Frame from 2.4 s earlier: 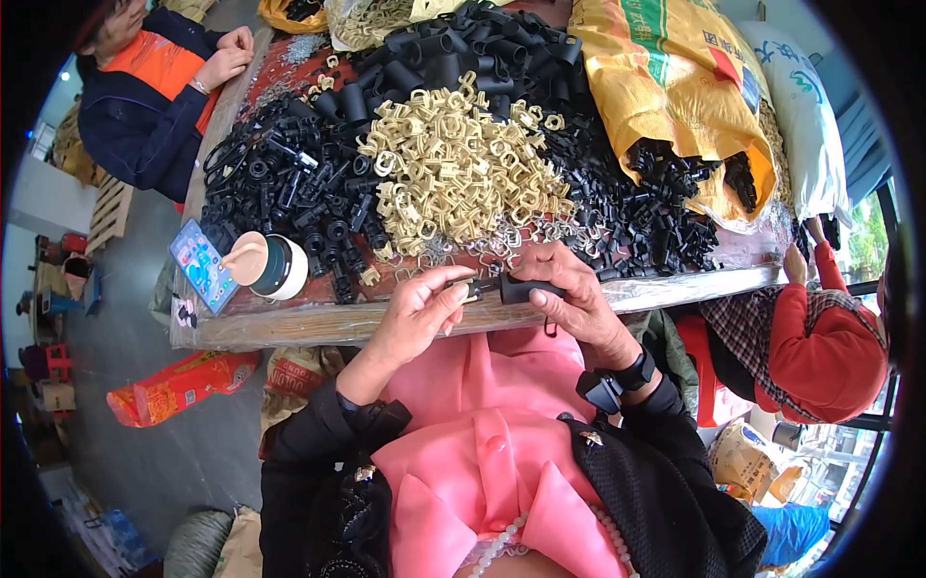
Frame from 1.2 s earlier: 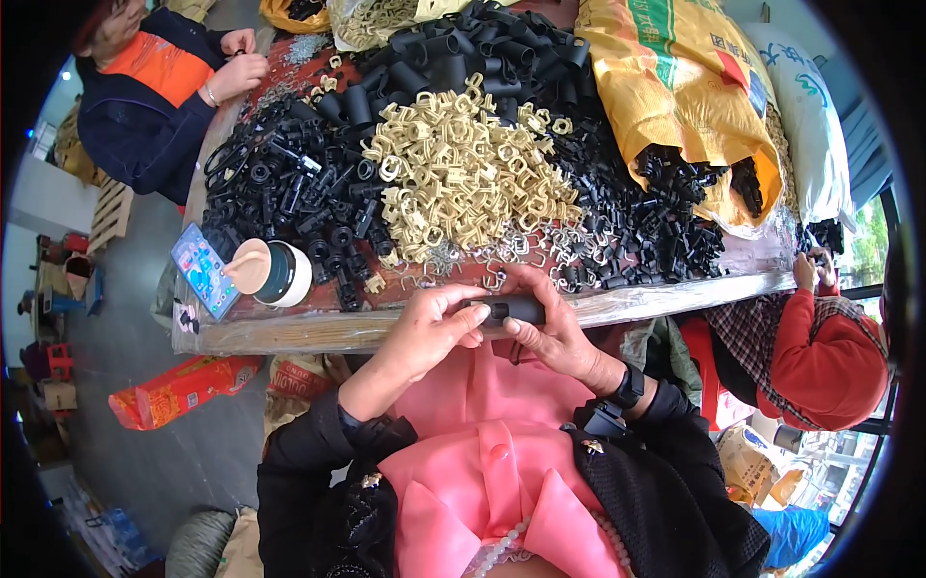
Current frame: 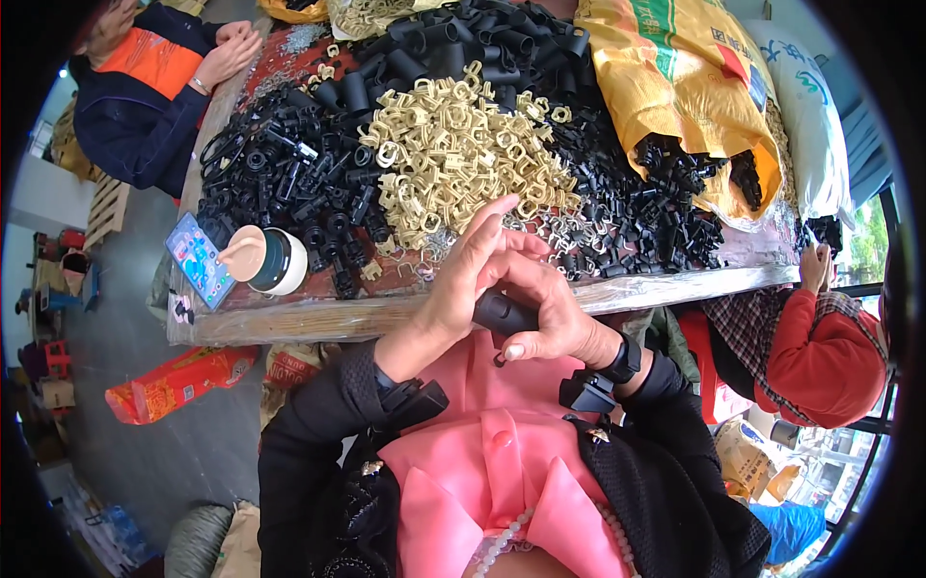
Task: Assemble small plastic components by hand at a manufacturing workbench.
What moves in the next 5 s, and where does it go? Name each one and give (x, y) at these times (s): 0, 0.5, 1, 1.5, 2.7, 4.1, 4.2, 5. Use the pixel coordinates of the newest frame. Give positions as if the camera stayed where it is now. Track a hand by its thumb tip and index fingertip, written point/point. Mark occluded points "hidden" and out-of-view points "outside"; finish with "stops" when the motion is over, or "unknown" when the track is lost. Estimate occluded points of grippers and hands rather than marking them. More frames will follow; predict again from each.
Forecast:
black plastic handle sleeve: (503, 314) (633, 326) hidden hidden hidden hidden hidden hidden
black plastic core: hidden hidden hidden hidden hidden (416, 266) (409, 259) (370, 254)
left hand: (483, 218)/(519, 202) (415, 252)/(408, 226) (393, 250)/(392, 244) (397, 260)/(395, 243) (464, 316)/(462, 307) (409, 279)/(401, 255) (401, 273)/(391, 248) (326, 265)/(298, 245)
right hand: (503, 361)/(481, 289) (625, 345)/(623, 324) (606, 310)/(605, 297) (453, 260)/(456, 253) (481, 313)/(480, 320) (489, 303)/(493, 306) (491, 303)/(495, 306) (495, 308)/(499, 308)

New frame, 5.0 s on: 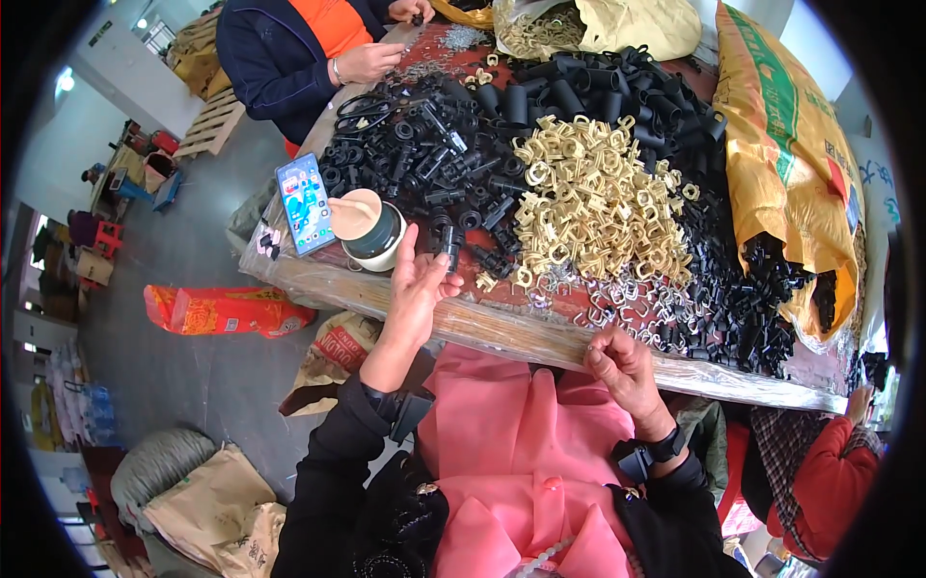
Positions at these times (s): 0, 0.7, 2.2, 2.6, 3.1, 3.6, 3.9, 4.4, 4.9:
black plastic core: (447, 247) (564, 323) (586, 302) (594, 298) (607, 303) (602, 311) (607, 319) (608, 322) (597, 317)
U-shaped metal clip: hidden hidden hidden (646, 299) (618, 313) (619, 319) hidden hidden hidden
left hand: (444, 256)/(417, 227) (549, 326)/(566, 312) (572, 310)/(580, 306) (577, 304)/(585, 300) (589, 311)/(605, 301) (582, 320)/(595, 307) (588, 327)/(601, 317) (590, 338)/(603, 325) (581, 331)/(592, 316)
right hand: (593, 353)/(594, 355) (574, 351)/(579, 344) (645, 308)/(649, 289) (653, 296)/(643, 308) (626, 316)/(620, 318) (628, 328)/(624, 331) (622, 336)/(627, 339) (608, 348)/(619, 342) (679, 292)/(688, 279)

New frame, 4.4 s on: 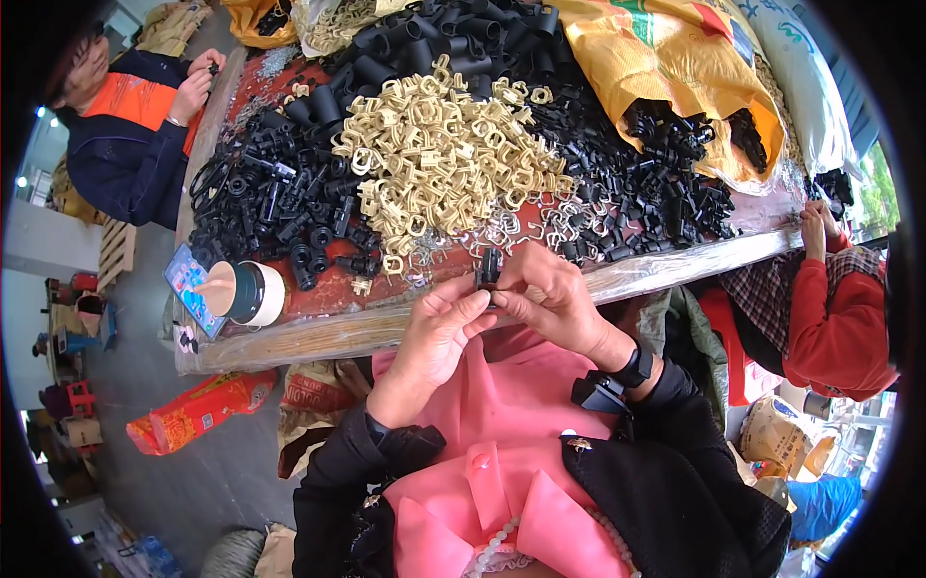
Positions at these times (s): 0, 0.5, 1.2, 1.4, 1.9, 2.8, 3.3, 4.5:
beige plastic ring button: hidden hidden (506, 279) (492, 287) (487, 283) (485, 279) (473, 277) (491, 274)
left hand: (476, 297)/(488, 275) (468, 291)/(475, 271) (472, 292)/(477, 272) (473, 294)/(479, 271) (469, 291)/(479, 276) (468, 287)/(481, 285) (464, 280)/(479, 275) (479, 278)/(491, 270)
right hand: (499, 298)/(509, 287) (567, 201)/(571, 184) (515, 263)/(521, 274) (498, 277)/(505, 282) (493, 276)/(505, 277) (489, 274)/(503, 269) (559, 264)/(570, 249) (545, 253)/(548, 253)

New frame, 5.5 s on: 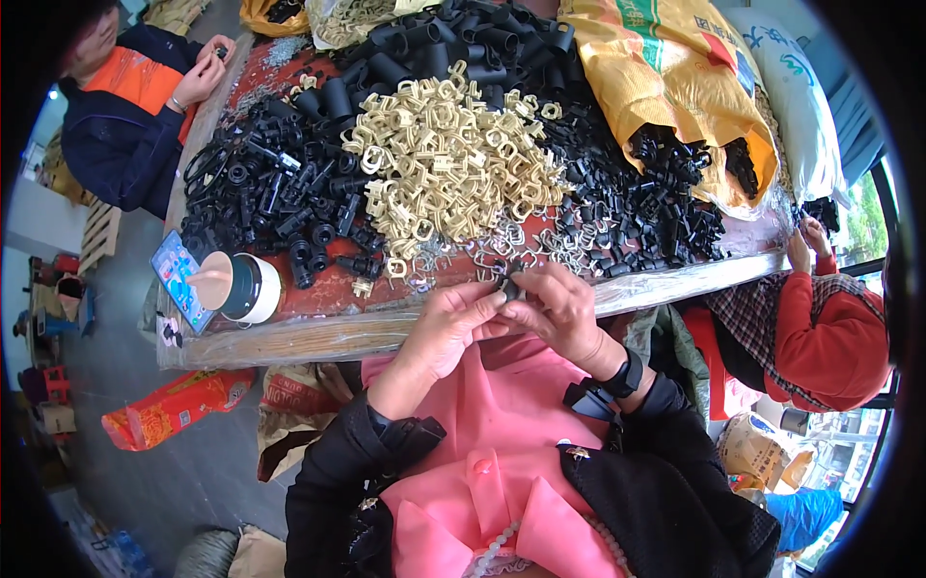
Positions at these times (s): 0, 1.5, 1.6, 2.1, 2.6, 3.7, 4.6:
black plastic core: (506, 288) (507, 299) (505, 296) (497, 286) (508, 292) (499, 309) hidden
black plastic handle sleeve: hidden (544, 76) (570, 85) (631, 195) (549, 286) (532, 311) (522, 312)
left hand: (494, 295)/(507, 287) (495, 309)/(502, 292) (491, 304)/(500, 286) (483, 293)/(492, 276) (496, 293)/(503, 280) (505, 300)/(511, 286) (505, 330)/(501, 271)
right hand: (506, 308)/(517, 277) (550, 92)/(558, 75) (577, 99)/(578, 87) (638, 173)/(619, 171) (542, 312)/(537, 264) (523, 344)/(504, 281) (533, 347)/(494, 292)

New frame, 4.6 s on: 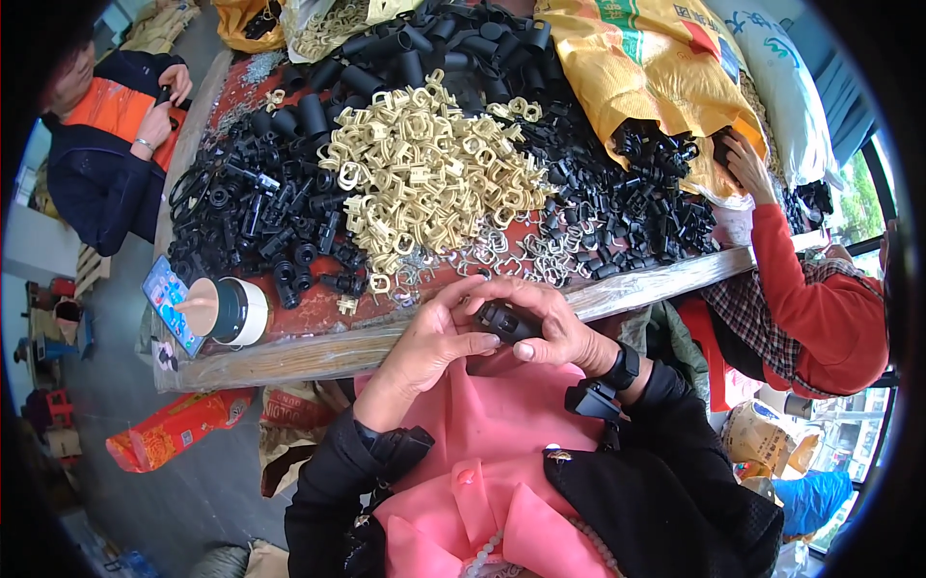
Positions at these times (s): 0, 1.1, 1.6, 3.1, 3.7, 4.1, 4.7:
black plastic core: (342, 283) (350, 296) (401, 284) (408, 275) (424, 277) (420, 277) (452, 265)
left hand: (492, 339)/(486, 279) (358, 296)/(354, 286) (403, 296)/(396, 274) (433, 265)/(432, 267) (451, 274)/(449, 275) (445, 275)/(445, 273) (435, 265)/(442, 243)
right hand: (518, 357)/(478, 302) (456, 290)/(453, 282) (453, 274)/(456, 261) (462, 280)/(460, 271) (458, 281)/(457, 269) (458, 285)/(460, 281) (471, 293)/(470, 280)

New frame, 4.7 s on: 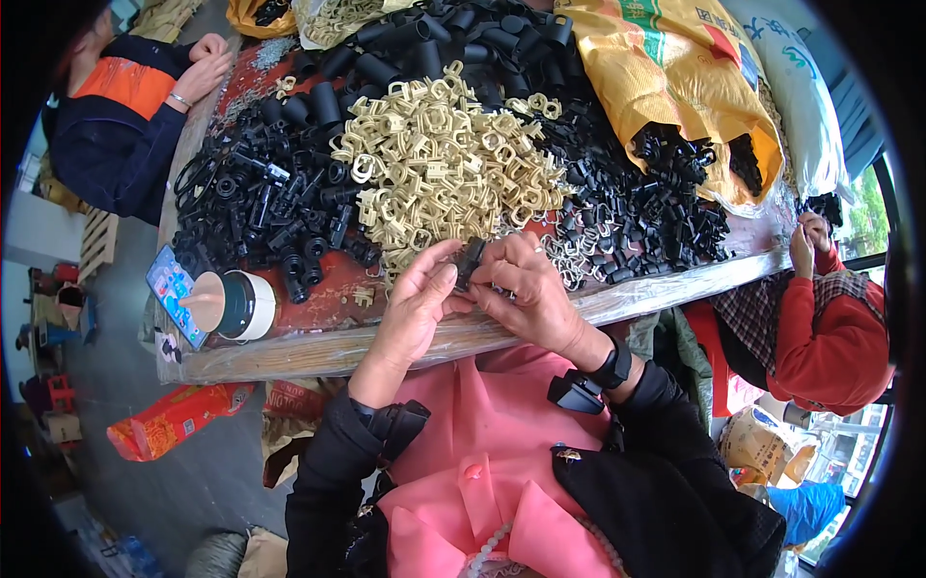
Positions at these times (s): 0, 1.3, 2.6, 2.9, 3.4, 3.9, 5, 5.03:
black plastic core: (467, 264) (466, 260) (494, 267) stops
left hand: (449, 264)/(457, 241) (450, 269)/(465, 247) (482, 289)/(486, 251) (475, 284)/(481, 251) (481, 287)/(485, 256) stops
right hand: (485, 294)/(485, 282) (544, 272)/(546, 258) (514, 271)/(514, 273) (516, 268)/(514, 275) (517, 268)/(517, 276) (515, 268)/(508, 271) (515, 269)/(515, 278) (514, 269)/(515, 278)

